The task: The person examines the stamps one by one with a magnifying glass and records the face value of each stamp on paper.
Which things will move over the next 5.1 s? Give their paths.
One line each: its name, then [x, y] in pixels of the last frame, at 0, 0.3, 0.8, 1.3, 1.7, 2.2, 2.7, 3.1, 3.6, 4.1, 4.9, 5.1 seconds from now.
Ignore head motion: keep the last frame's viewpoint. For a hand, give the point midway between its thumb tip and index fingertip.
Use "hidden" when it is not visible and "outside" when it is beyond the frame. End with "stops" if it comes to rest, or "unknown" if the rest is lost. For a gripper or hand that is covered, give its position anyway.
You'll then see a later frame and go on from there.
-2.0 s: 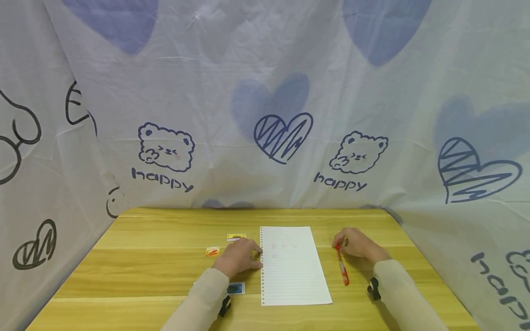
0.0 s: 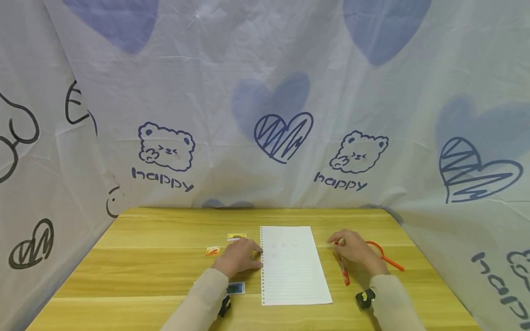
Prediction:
orange-red magnifying glass: [380, 254] [380, 254] [380, 254] [380, 254] [380, 254] [380, 254] [380, 254] [380, 254] [380, 254] [380, 256] [377, 255] [369, 249]
left hand: [261, 254] [261, 254] [252, 247] [242, 243] [237, 240] [231, 238] [231, 234] stops
right hand: [325, 241] [325, 240] [328, 238] [335, 239] [343, 239] [352, 240] [358, 243] [365, 243] [374, 246] [378, 253] [378, 254] [371, 249]

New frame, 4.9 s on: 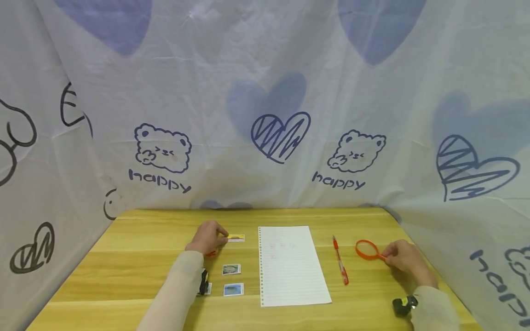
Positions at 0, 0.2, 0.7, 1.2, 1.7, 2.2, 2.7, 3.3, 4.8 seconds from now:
orange-red magnifying glass: [375, 254] [368, 248] [336, 234] [317, 232] [306, 230] [296, 229] [286, 228] [272, 229] [252, 232]
right hand: [377, 254] [370, 248] [340, 235] [322, 231] [312, 229] [302, 228] [292, 226] [280, 227] [260, 229]

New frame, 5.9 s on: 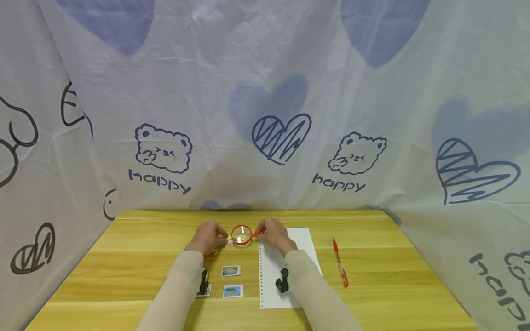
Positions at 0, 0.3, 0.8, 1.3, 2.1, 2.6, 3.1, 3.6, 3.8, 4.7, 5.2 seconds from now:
orange-red magnifying glass: [249, 235] [249, 236] [249, 237] [249, 237] [250, 237] [249, 236] [253, 232] [268, 227] [274, 225] [301, 226] [314, 228]
right hand: [257, 232] [257, 232] [257, 234] [256, 234] [257, 234] [257, 234] [261, 230] [274, 226] [280, 224] [307, 225] [319, 228]

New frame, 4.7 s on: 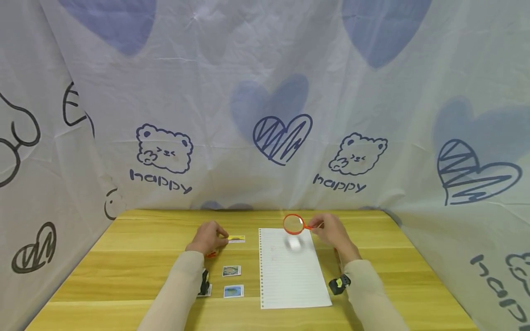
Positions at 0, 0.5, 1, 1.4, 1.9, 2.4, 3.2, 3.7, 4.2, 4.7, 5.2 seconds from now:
orange-red magnifying glass: [301, 226] [314, 228] [328, 232] [335, 234] [344, 236] [355, 240] [364, 245] [367, 247] [368, 249] [371, 251] [386, 260]
right hand: [307, 226] [319, 228] [331, 232] [337, 234] [347, 239] [356, 243] [366, 248] [370, 249] [372, 251] [372, 254] [373, 248]

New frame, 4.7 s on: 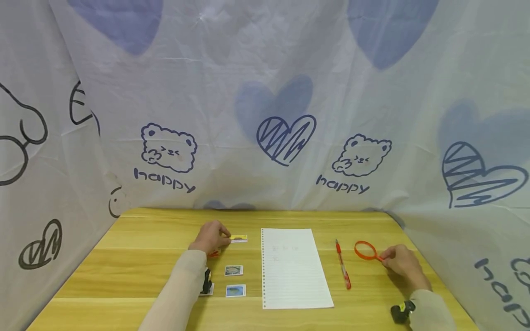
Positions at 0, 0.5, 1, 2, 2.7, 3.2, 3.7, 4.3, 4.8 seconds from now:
orange-red magnifying glass: [373, 255] [388, 263] stops
red pen: [343, 265] [343, 265] [343, 265] [343, 265] [343, 266] [339, 265] [336, 246] [336, 228] [327, 235]
left hand: [231, 236] [232, 233] [254, 231] [265, 257] stops
right hand: [374, 255] [376, 250] [353, 239] [336, 247] [335, 249] [336, 249] [333, 240] [321, 238] [311, 240]

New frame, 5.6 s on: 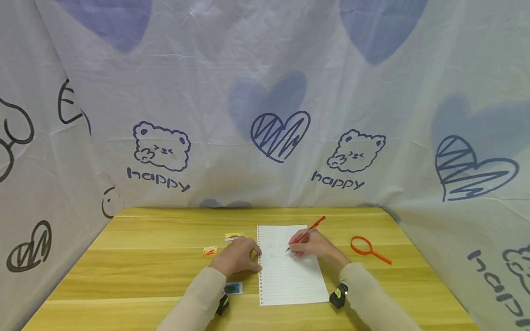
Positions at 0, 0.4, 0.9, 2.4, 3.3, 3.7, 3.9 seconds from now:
red pen: [306, 234] [300, 237] [299, 235] [303, 236] [308, 235] [315, 237] [320, 238]
right hand: [287, 242] [282, 244] [281, 245] [285, 244] [291, 241] [301, 238] [306, 235]

